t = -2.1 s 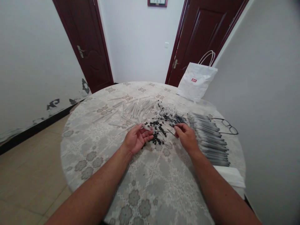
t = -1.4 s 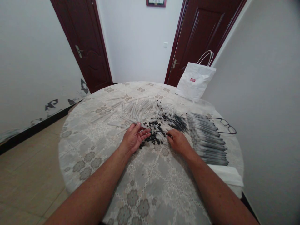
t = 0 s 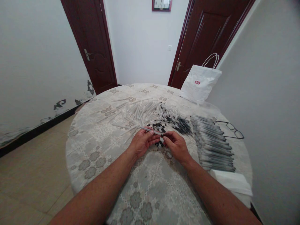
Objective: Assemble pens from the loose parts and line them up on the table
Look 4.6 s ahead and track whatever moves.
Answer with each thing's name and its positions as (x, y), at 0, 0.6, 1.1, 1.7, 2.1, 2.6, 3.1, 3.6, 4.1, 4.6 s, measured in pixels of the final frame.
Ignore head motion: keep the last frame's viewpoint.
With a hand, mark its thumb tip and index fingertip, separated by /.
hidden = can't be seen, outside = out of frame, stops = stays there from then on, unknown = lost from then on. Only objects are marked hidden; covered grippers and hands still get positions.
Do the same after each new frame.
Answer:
clear pen barrel: (152, 131) (152, 131) (152, 133) (152, 134) (152, 134) (153, 134) (153, 134) (153, 134) (155, 132) (170, 128)
left hand: (154, 132)/(152, 130) (156, 133)/(153, 131) (156, 133)/(153, 133) (157, 135)/(154, 135) (157, 135)/(155, 135) (158, 136)/(155, 136) (158, 136)/(155, 136) (158, 135)/(155, 135) (157, 134)/(155, 133) (160, 139)/(160, 136)
right hand: (164, 138)/(163, 136) (165, 139)/(163, 137) (165, 137)/(163, 137) (166, 137)/(164, 144) (165, 138)/(164, 145) (164, 139)/(164, 144) (165, 139)/(165, 146) (165, 139)/(165, 145) (169, 134)/(166, 144) (179, 130)/(178, 129)

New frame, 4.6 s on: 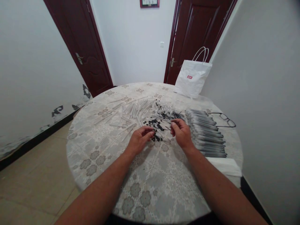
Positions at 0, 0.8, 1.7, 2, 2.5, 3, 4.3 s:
clear pen barrel: (163, 123) hidden (160, 123) (158, 124) (158, 125) (155, 126) (166, 125)
clear pen cap: hidden hidden (144, 124) (145, 125) (146, 125) (145, 124) (160, 123)
left hand: (154, 133)/(155, 131) (162, 135)/(161, 132) (144, 125)/(142, 123) (147, 128)/(145, 123) (146, 127)/(145, 124) (144, 125)/(143, 123) (150, 130)/(148, 127)

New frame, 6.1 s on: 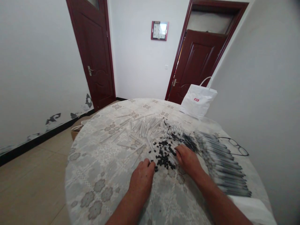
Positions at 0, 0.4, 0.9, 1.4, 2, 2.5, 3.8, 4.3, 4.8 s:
clear pen barrel: hidden hidden hidden hidden (140, 154) (161, 152) (162, 156) (163, 156) (161, 153)
black ink refill: hidden hidden hidden hidden (182, 147) (188, 144) (192, 142) (191, 143) (175, 150)
left hand: (151, 172)/(154, 170) (152, 169)/(153, 168) (154, 167)/(153, 166) (151, 163)/(151, 160) (143, 159)/(142, 158) (169, 154)/(166, 150) (168, 158)/(167, 155) (169, 157)/(167, 156) (167, 156)/(165, 151)
right hand: (177, 152)/(175, 151) (178, 154)/(176, 152) (177, 156)/(176, 155) (178, 156)/(178, 156) (182, 152)/(178, 148) (184, 148)/(183, 147) (186, 146)/(183, 145) (185, 147)/(181, 145) (180, 148)/(175, 147)

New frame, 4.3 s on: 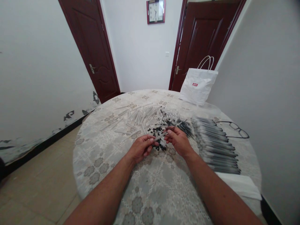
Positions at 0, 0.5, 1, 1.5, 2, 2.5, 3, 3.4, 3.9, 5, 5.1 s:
black ink refill: (176, 126) (162, 133) (154, 137) hidden hidden hidden hidden hidden hidden hidden hidden
small black pen tip: hidden hidden hidden hidden hidden hidden hidden (157, 155) (159, 137) stops
left hand: (155, 139)/(155, 139) (153, 139)/(153, 135) (149, 136)/(152, 133) (146, 133)/(149, 134) (144, 132)/(147, 133) (145, 133)/(147, 133) (144, 132)/(145, 133) (145, 132)/(145, 134) (148, 134)/(146, 133) stops
right hand: (170, 130)/(169, 129) (166, 131)/(164, 131) (158, 141)/(158, 128) (163, 138)/(162, 125) (170, 144)/(167, 143) (171, 140)/(168, 139) (167, 148)/(166, 148) (159, 155)/(159, 156) (159, 138)/(159, 135) stops

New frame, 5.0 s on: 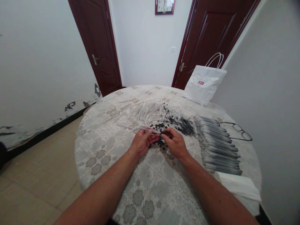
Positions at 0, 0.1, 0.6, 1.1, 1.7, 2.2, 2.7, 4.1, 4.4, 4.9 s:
clear pen barrel: (150, 131) (150, 131) (150, 130) (153, 132) (152, 132) (153, 132) (153, 132) hidden (177, 120) (178, 120)
left hand: (153, 130)/(151, 130) (153, 130)/(150, 130) (153, 130)/(151, 130) (154, 131)/(153, 131) (154, 131)/(153, 131) (154, 132)/(153, 131) (154, 132)/(153, 131) (156, 131)/(155, 131) (164, 142)/(168, 140) (174, 141)/(175, 142)

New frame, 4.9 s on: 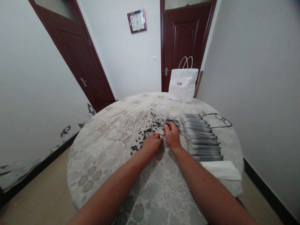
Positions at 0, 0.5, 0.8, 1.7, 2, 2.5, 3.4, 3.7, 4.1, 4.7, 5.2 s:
clear pen barrel: (159, 123) (150, 125) (140, 134) (135, 138) (135, 139) (141, 138) (196, 118) (194, 118) hidden hidden hidden
clear pen cap: hidden (134, 132) (127, 133) (126, 134) (126, 135) (136, 137) hidden hidden hidden hidden hidden
left hand: (161, 143)/(162, 144) (134, 132)/(133, 129) (125, 133)/(124, 132) (126, 134)/(125, 132) (126, 134)/(126, 133) (137, 136)/(138, 135) (134, 136)/(136, 138) (128, 134)/(131, 136) (125, 134)/(127, 134) (119, 144)/(119, 143) (131, 141)/(132, 138)
right hand: (166, 125)/(165, 125) (159, 128)/(158, 129) (151, 136)/(150, 136) (144, 144)/(142, 142) (144, 142)/(143, 142) (146, 143)/(145, 142) (196, 121)/(195, 120) (196, 120)/(195, 119) (159, 139)/(158, 139) (155, 143)/(155, 142) (154, 146)/(156, 145)

